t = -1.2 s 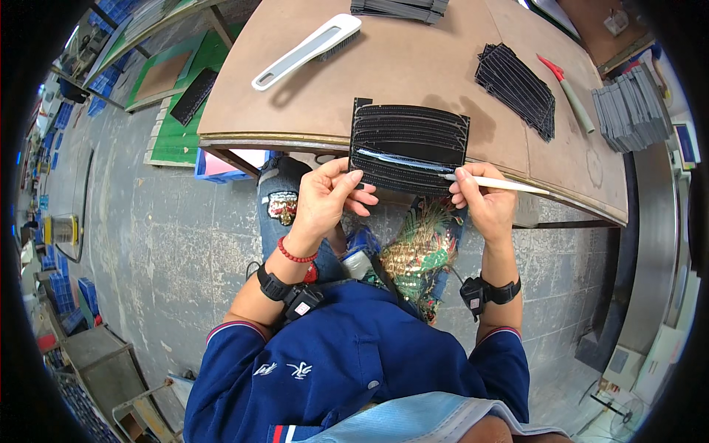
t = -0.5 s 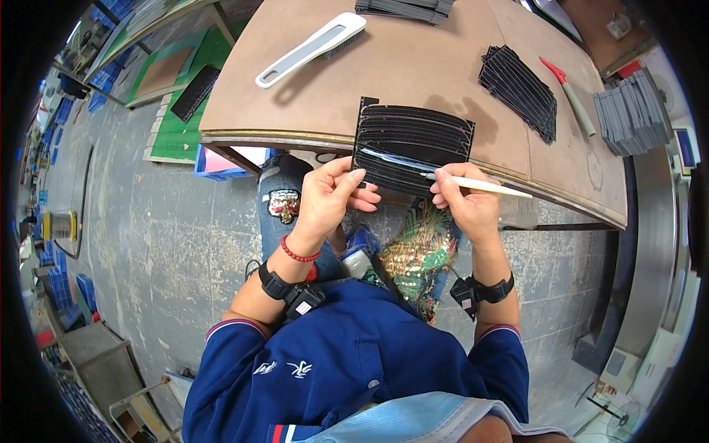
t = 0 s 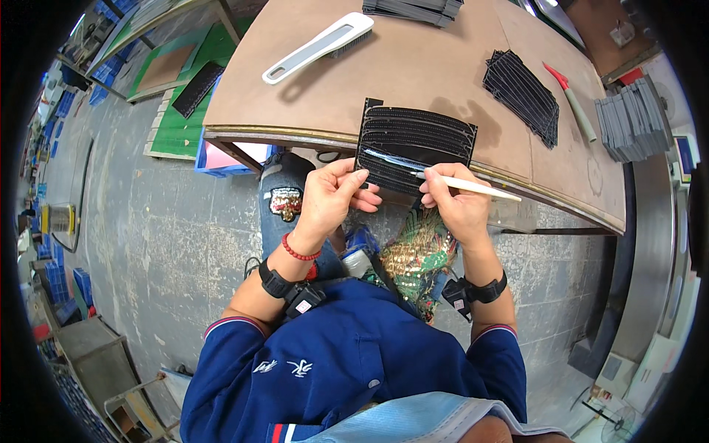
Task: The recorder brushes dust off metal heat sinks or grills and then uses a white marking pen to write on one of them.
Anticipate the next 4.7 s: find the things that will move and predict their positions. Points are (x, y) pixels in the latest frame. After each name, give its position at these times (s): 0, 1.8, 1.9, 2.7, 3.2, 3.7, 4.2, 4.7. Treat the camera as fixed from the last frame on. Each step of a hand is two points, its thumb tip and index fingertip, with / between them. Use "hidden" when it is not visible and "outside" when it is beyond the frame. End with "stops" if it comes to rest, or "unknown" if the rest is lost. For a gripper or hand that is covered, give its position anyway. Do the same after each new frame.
black slotted panel: (415, 151) (416, 159) (417, 160) (416, 160) (417, 161) (417, 162) stops
white pen-like tool with metal tip: (466, 185) (480, 221) (481, 219) (511, 184) (509, 183) (499, 182) (475, 181) (457, 174)
right hand: (429, 175)/(427, 176) (463, 198)/(465, 187) (463, 198)/(466, 187) (482, 166)/(478, 167) (479, 166)/(476, 168) (466, 165)/(463, 167) (437, 166)/(437, 166) (421, 163)/(419, 160)

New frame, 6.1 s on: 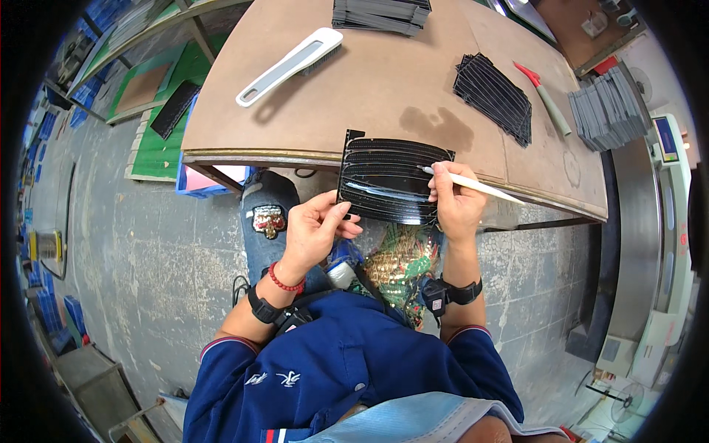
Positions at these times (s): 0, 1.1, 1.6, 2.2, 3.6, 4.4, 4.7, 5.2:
white pen-like tool with metal tip: (472, 184) (416, 184) (495, 193) (491, 191) (454, 189) (486, 197) (478, 195) (458, 189)
right hand: (437, 169)/(435, 170) (380, 174)/(379, 171) (470, 178)/(468, 175) (465, 175)/(461, 175) (424, 175)/(422, 172) (458, 182)/(456, 179) (447, 179)/(446, 176) (423, 175)/(422, 172)

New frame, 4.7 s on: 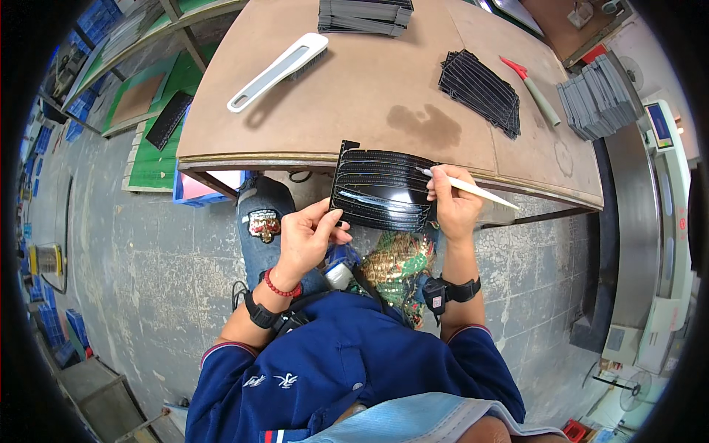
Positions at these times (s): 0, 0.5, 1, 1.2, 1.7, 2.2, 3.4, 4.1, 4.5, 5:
white pen-like tool with metal tip: (469, 188) (448, 183) (424, 181) (412, 186) (493, 194) (487, 190) (448, 177) (454, 169) (451, 168) (425, 164)
right hand: (436, 174)/(435, 171) (413, 171)/(412, 168) (384, 172)/(386, 170) (374, 174)/(374, 170) (470, 176)/(467, 173) (461, 174)/(457, 174) (409, 163)/(409, 162) (415, 157)/(412, 155) (413, 158)/(411, 158) (383, 157)/(383, 155)

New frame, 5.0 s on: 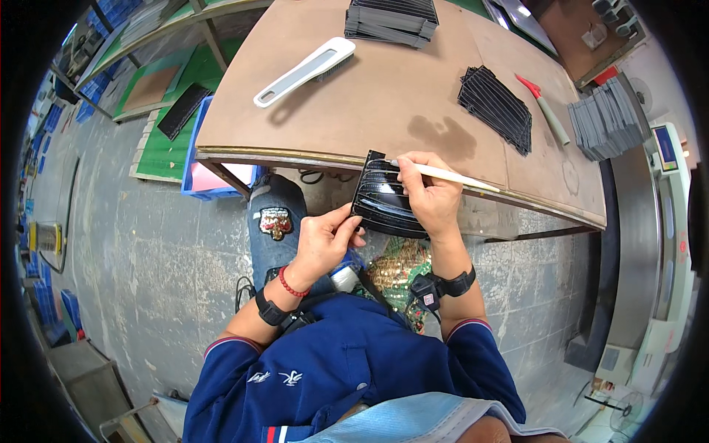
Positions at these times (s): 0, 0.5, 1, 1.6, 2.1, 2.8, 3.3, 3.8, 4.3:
white pen-like tool with metal tip: (442, 174) (432, 177) (469, 200) (467, 190) (482, 202) (464, 197) (435, 195) (447, 193) (434, 184)
right hand: (403, 164)/(403, 162) (394, 165)/(393, 165) (440, 184)/(437, 180) (432, 177)/(430, 177) (455, 186)/(451, 186) (434, 181)/(433, 180) (397, 182)/(399, 180) (409, 182)/(408, 178) (396, 175)/(395, 173)

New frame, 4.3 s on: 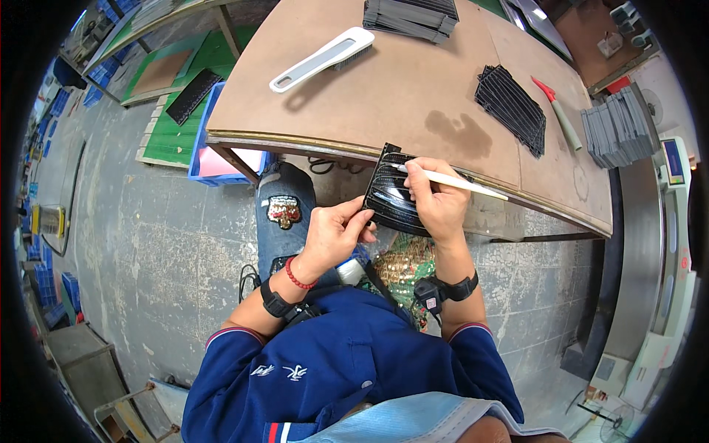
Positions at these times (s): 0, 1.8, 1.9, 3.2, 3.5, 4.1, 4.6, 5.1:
black slotted panel: (409, 195) hidden hidden (402, 171) (403, 170) (396, 164) stops
white pen-like tool with metal tip: (450, 181) (490, 204) (490, 204) (437, 200) (421, 198) (473, 214) (473, 204) (476, 212)
right hand: (411, 169)/(411, 167) (462, 189)/(460, 189) (462, 189)/(460, 189) (402, 187)/(401, 184) (385, 183)/(384, 178) (448, 197)/(444, 193) (449, 186)/(447, 183) (451, 196)/(448, 194)

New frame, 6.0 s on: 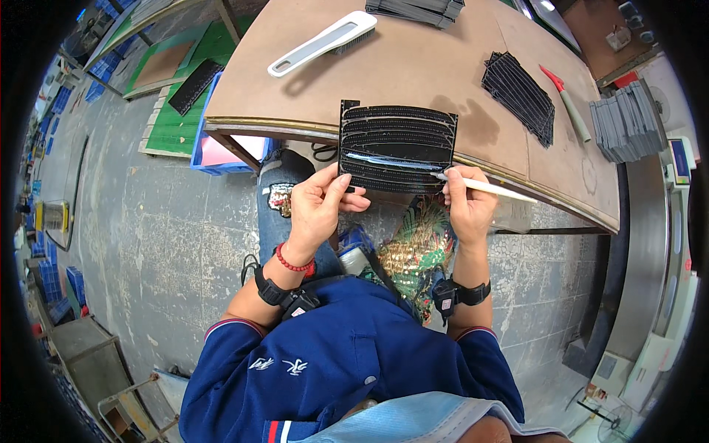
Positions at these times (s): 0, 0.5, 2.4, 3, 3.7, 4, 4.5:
white pen-like tool with metal tip: (483, 187) (452, 189) (434, 181) (416, 182) (429, 188) (422, 188) (453, 183)
right hand: (453, 174)/(450, 176) (414, 176)/(414, 175) (396, 170)/(394, 169) (376, 170)/(377, 166) (390, 174)/(389, 171) (383, 174)/(383, 170) (421, 168)/(419, 161)

